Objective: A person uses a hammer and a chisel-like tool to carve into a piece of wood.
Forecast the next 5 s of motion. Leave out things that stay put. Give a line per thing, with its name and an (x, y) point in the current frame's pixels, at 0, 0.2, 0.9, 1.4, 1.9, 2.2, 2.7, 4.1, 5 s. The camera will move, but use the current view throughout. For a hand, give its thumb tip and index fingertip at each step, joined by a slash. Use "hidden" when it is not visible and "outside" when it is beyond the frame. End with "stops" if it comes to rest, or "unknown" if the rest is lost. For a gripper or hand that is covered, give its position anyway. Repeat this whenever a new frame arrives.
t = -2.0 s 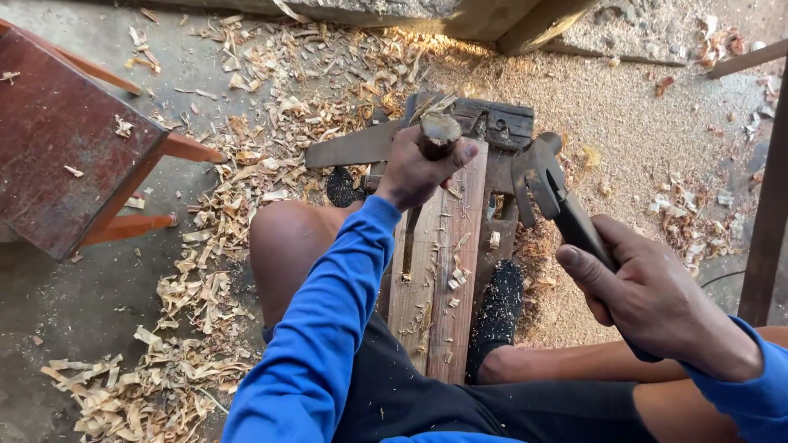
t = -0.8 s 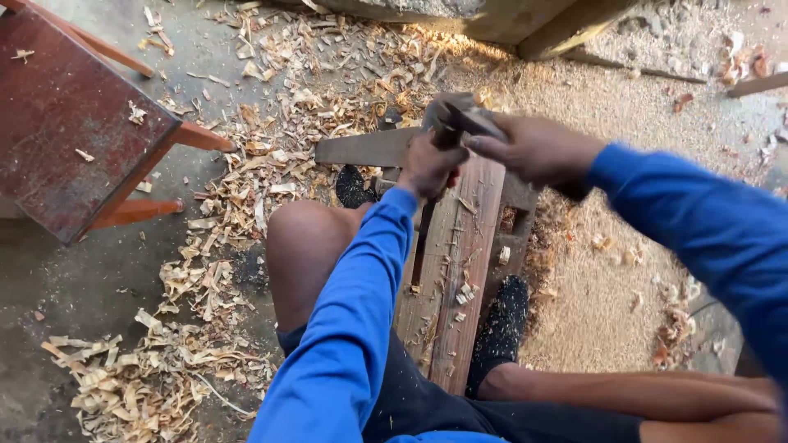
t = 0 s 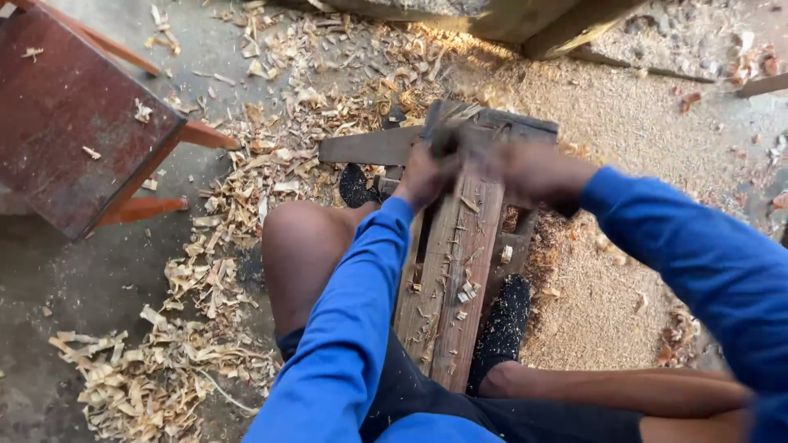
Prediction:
claw hammer with black handle: (492, 158) (524, 188) (622, 214) (608, 171) (533, 101) (529, 67) (517, 112) (668, 311) (617, 310)
wooden-handled chisel: (441, 148) (445, 215) (449, 140) (449, 121) (455, 112) (453, 111) (458, 118) (386, 251) (368, 250)
left hand: (462, 158)/(460, 162) (468, 211)/(461, 205) (491, 143)/(475, 147) (486, 111)/(477, 110) (481, 109)/(468, 110) (482, 108)/(469, 111) (480, 118)/(468, 117) (427, 291)/(426, 267) (415, 270)/(419, 240)
right hand: (483, 160)/(483, 143) (506, 185)/(525, 202) (604, 216)/(616, 246) (603, 177)/(610, 201) (511, 96)/(528, 110) (537, 80)/(541, 90) (507, 109)/(522, 119) (654, 323)/(641, 335) (600, 327)/(591, 326)

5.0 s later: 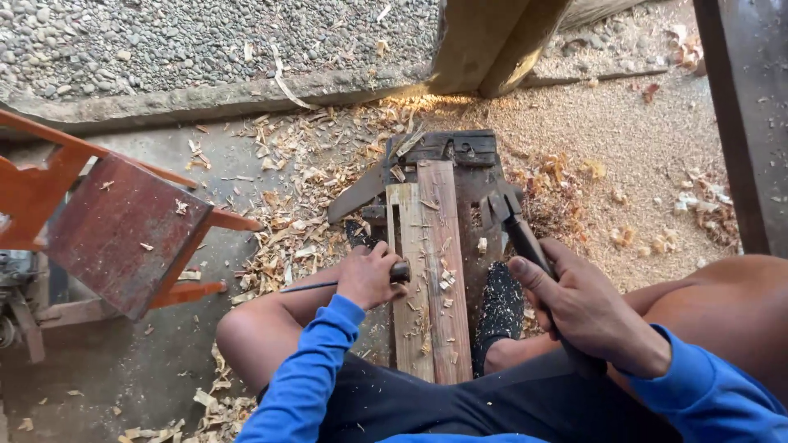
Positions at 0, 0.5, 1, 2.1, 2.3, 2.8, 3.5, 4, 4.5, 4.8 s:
claw hammer with black handle: (527, 249) (523, 250) (532, 243) (542, 268) (536, 273) (511, 308) outside (443, 433) (439, 372) (441, 361)
wooden-handled chisel: (357, 279) (372, 276) (373, 264) (385, 321) (398, 327) (399, 328) (402, 331) (400, 329) (397, 322) (400, 316)
left hand: (402, 289)/(400, 262) (399, 285)/(396, 280) (382, 265)/(381, 257) (404, 337)/(386, 311) (411, 359)/(402, 343) (427, 358)/(414, 342) (431, 353)/(419, 351) (428, 354)/(419, 351) (429, 346)/(419, 341) (429, 343)/(421, 338)
right hand: (512, 262)/(519, 272) (507, 264)/(517, 276) (523, 258)/(524, 273) (527, 272)/(543, 294) (520, 282)/(539, 302) (494, 329)/(514, 312) (463, 437)/(440, 414) (450, 414)/(447, 390) (447, 388)/(449, 365) (451, 384)/(449, 367)

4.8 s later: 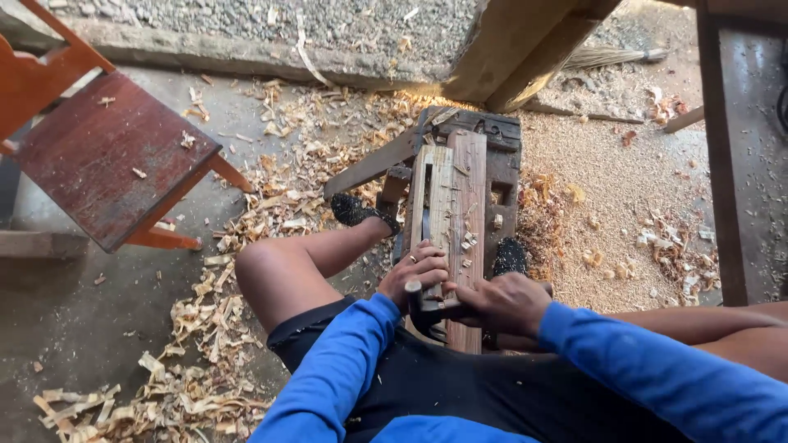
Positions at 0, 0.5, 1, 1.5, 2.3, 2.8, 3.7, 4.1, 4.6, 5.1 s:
claw hammer with black handle: (461, 309) (446, 319) (455, 366) (455, 297) (454, 302) (454, 366) (459, 290) (524, 246) (489, 345) (476, 365)
wooden-handled chisel: (427, 258) (427, 263) (427, 259) (426, 248) (426, 246) (424, 242) (425, 231) (449, 125) (426, 253) (427, 251)
left hand: (452, 289)/(446, 281) (451, 282)/(444, 274) (451, 276)/(443, 266) (450, 266)/(440, 259) (446, 260)/(439, 253) (447, 261)/(439, 247) (444, 247)/(439, 239) (478, 128)/(460, 122) (447, 285)/(451, 278) (451, 283)/(440, 273)
right hand: (469, 331)/(468, 315) (461, 333)/(459, 311) (468, 329)/(459, 315) (456, 315)/(461, 292) (460, 317)/(465, 300) (467, 327)/(460, 318) (467, 298)/(465, 276) (509, 259)/(534, 260) (493, 353)/(495, 329) (489, 350)/(477, 331)

